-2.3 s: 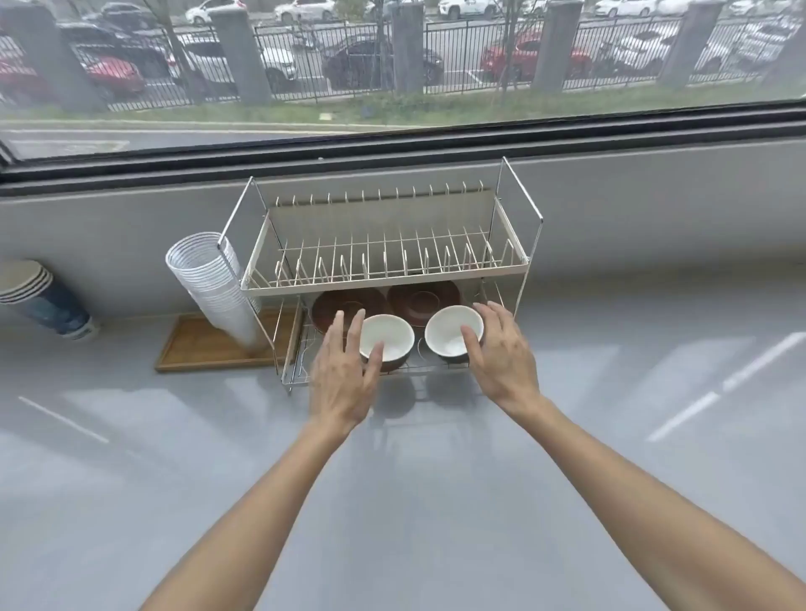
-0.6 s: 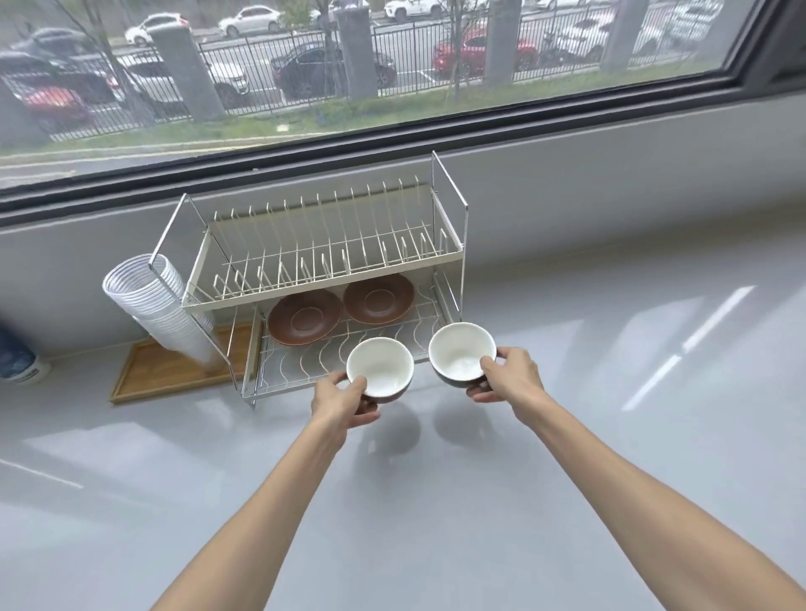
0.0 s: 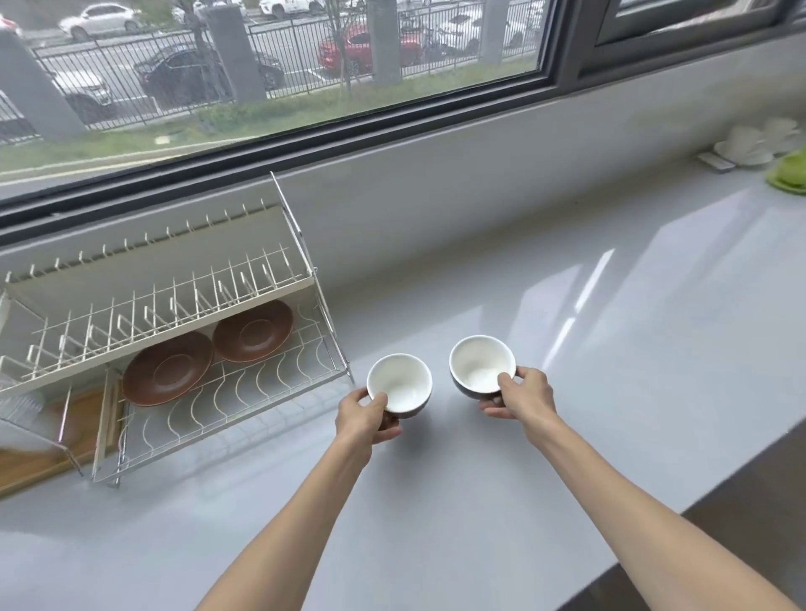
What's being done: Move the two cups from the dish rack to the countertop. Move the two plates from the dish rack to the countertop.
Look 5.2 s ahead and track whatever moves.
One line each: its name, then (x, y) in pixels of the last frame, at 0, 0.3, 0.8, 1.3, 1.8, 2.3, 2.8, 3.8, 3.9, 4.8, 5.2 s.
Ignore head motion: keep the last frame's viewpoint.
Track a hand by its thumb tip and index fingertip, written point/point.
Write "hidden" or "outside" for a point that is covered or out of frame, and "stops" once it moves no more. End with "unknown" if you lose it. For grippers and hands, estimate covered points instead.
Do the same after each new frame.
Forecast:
brown cup with white inside: (399, 385) (426, 366) (429, 352) stops
brown cup with white inside: (481, 367) (512, 355) (509, 344) stops
brown saucer: (253, 331) (253, 331) (253, 331) (253, 331) (253, 331) (253, 331) (253, 331) (264, 338) (265, 340) (319, 422) (413, 447)
left hand: (381, 403)/(371, 389) (413, 382)/(398, 374) (415, 368)/(400, 360) (418, 369)/(402, 360) (398, 363)/(400, 363) (278, 397)/(284, 392) (209, 368)/(216, 374) (243, 370)/(230, 367) (240, 369)/(231, 368) (271, 430)/(278, 441) (378, 449)/(380, 469)
right hand: (509, 383)/(501, 374) (538, 372)/(530, 364) (534, 358)/(526, 351) (528, 360)/(521, 356) (527, 358)/(528, 370) (404, 375)/(413, 377) (273, 339)/(284, 331) (300, 337)/(300, 335) (300, 343)/(294, 336) (367, 427)/(353, 402) (465, 455)/(450, 430)

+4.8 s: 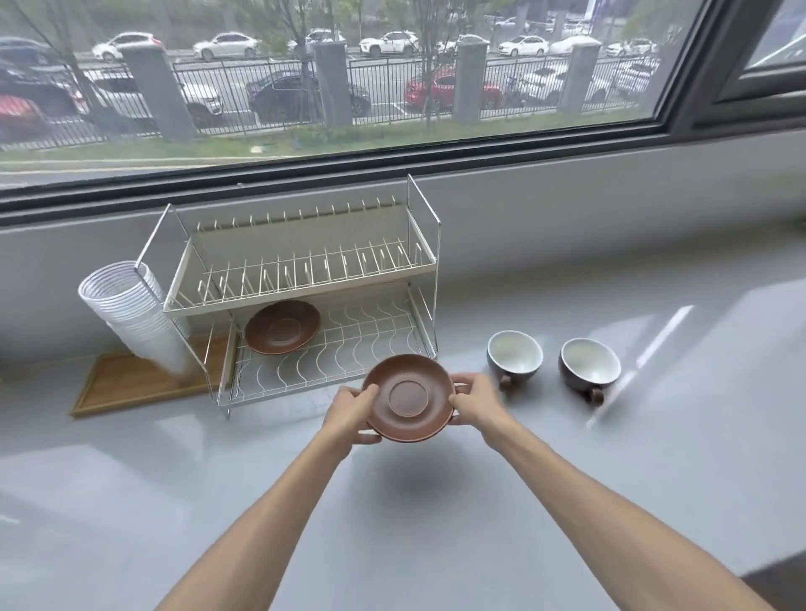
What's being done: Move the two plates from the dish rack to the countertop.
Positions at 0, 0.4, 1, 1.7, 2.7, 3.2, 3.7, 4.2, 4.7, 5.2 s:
brown saucer: (408, 398) (495, 440) (591, 462) (600, 460) (598, 451) stops
brown saucer: (282, 326) (282, 326) (282, 326) (282, 326) (282, 326) (282, 326) (282, 326) (287, 326) (301, 338) (335, 380)
left hand: (377, 390)/(376, 404) (468, 429)/(467, 448) (566, 447)/(560, 460) (569, 450)/(566, 462) (324, 392)/(321, 374) (260, 342)/(238, 325) (266, 324)/(238, 320) (265, 318)/(240, 320) (275, 326)/(258, 329) (305, 366)/(301, 371)
right hand: (457, 408)/(443, 386) (548, 454)/(532, 430) (645, 481)/(629, 459) (651, 472)/(642, 455) (394, 382)/(399, 367) (317, 332)/(330, 304) (303, 315)/(319, 302) (296, 313)/(320, 308) (325, 323)/(336, 326) (366, 351)/(372, 359)

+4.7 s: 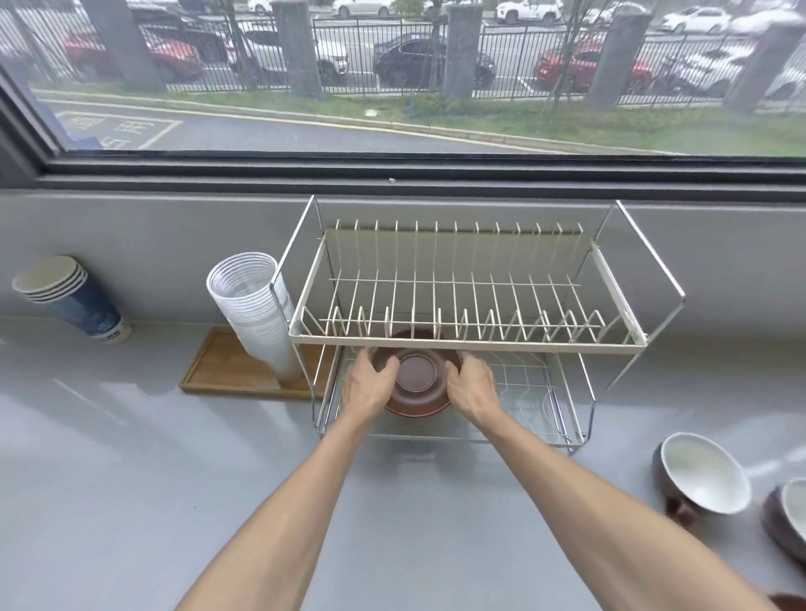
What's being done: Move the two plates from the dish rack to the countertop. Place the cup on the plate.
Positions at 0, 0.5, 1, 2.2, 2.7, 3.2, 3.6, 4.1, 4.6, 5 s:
brown cup with white inside: (790, 517) (790, 517) (790, 517) (790, 517) (790, 517) (790, 517) (790, 517) outside outside outside
brown saucer: (417, 373) (456, 448) (567, 579) outside stops
left hand: (395, 358)/(372, 350) (431, 433)/(418, 425) (551, 545)/(523, 543) (667, 610)/(611, 552) (635, 588)/(604, 559) (745, 542)/(723, 510) outside outside/(783, 477) outside/(800, 490) outside
right hand: (449, 362)/(457, 364) (503, 425)/(504, 430) (630, 557)/(622, 574) outside outside outside outside outside outside outside

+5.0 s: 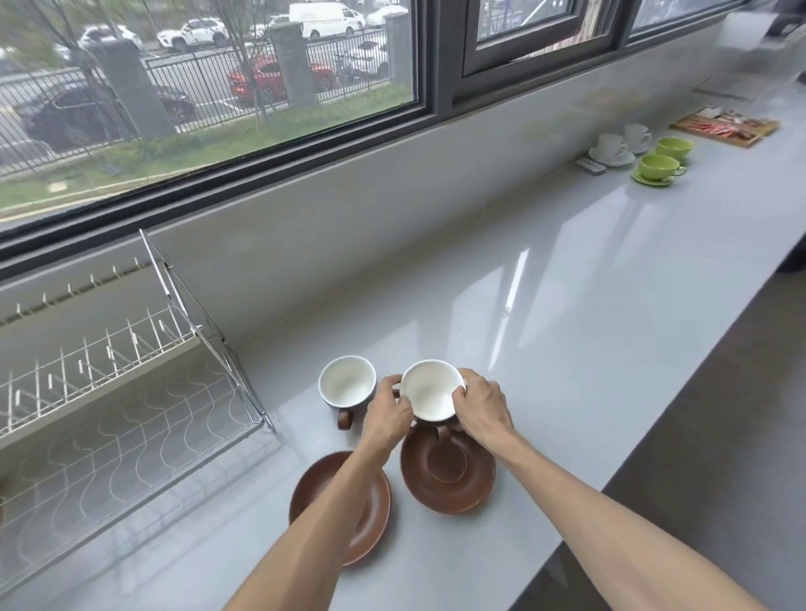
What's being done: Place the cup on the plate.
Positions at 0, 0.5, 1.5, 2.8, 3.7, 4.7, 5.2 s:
brown cup with white inside: (346, 384) (346, 384) (346, 384) (345, 384) (336, 420) (336, 502) (336, 498)
brown cup with white inside: (431, 392) (453, 449) stops
left hand: (407, 396)/(409, 382) (422, 462)/(429, 436) (425, 459)/(421, 435) (330, 389)/(315, 367) (315, 421)/(310, 414) (317, 504)/(309, 484) (306, 491)/(307, 476)
right hand: (465, 388)/(457, 374) (487, 447)/(479, 428) (482, 446)/(476, 426) (356, 382)/(365, 354) (362, 414)/(358, 391) (367, 495)/(358, 464) (361, 473)/(367, 463)

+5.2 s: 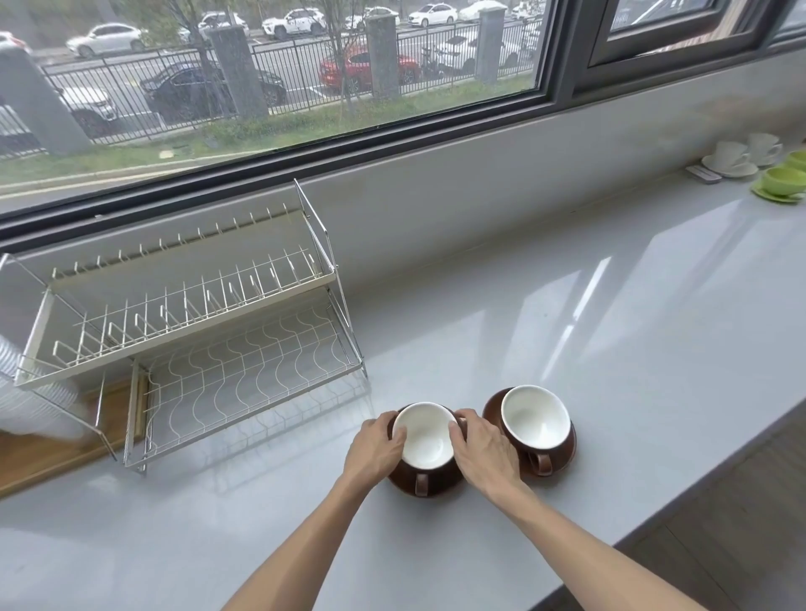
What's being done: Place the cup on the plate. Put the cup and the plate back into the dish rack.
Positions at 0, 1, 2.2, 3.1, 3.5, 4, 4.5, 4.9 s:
brown cup with white inside: (424, 438) (407, 441) (279, 358) (280, 319) stops
brown saucer: (426, 457) (410, 459) (292, 382) (288, 339) stops
left hand: (402, 425)/(399, 416) (381, 428)/(386, 422) (253, 358)/(256, 354) (258, 321)/(259, 322) (263, 326)/(265, 330) (280, 367)/(282, 363) (372, 369)/(358, 339) (471, 398)/(460, 365)
right hand: (454, 419)/(455, 414) (437, 420)/(439, 443) (306, 335)/(312, 361) (300, 302)/(303, 311) (304, 307)/(310, 319) (308, 347)/(316, 340) (396, 369)/(406, 335) (527, 395)/(540, 366)

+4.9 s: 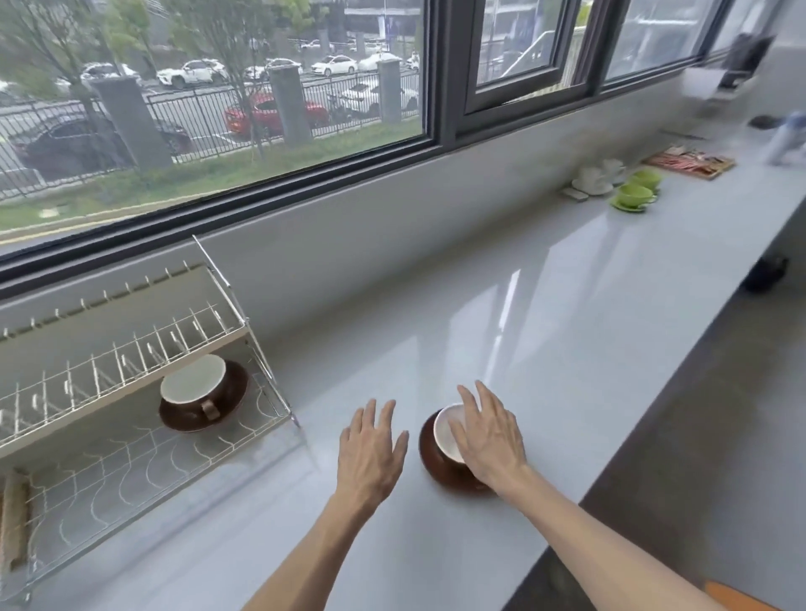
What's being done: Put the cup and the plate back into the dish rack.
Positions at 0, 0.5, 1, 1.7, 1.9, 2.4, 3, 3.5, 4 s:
brown cup with white inside: (456, 436) (465, 434) (464, 437) (392, 445) (348, 457) (209, 482) (82, 479) (62, 457) (66, 452)
brown saucer: (453, 455) (464, 454) (462, 456) (397, 469) (354, 482) (225, 508) (101, 504) (81, 479) (83, 473)
left hand: (403, 428)/(388, 397) (443, 433)/(427, 417) (451, 435)/(441, 427) (371, 457)/(369, 439) (326, 470)/(326, 450) (187, 502)/(182, 477) (54, 475)/(61, 478) (40, 433)/(54, 453) (32, 437)/(51, 455)
right hand: (454, 414)/(462, 384) (483, 423)/(493, 405) (491, 424)/(486, 417) (420, 422)/(419, 441) (377, 427)/(380, 448) (244, 440)/(247, 463) (126, 440)/(138, 455) (104, 429)/(123, 437) (107, 436)/(116, 431)

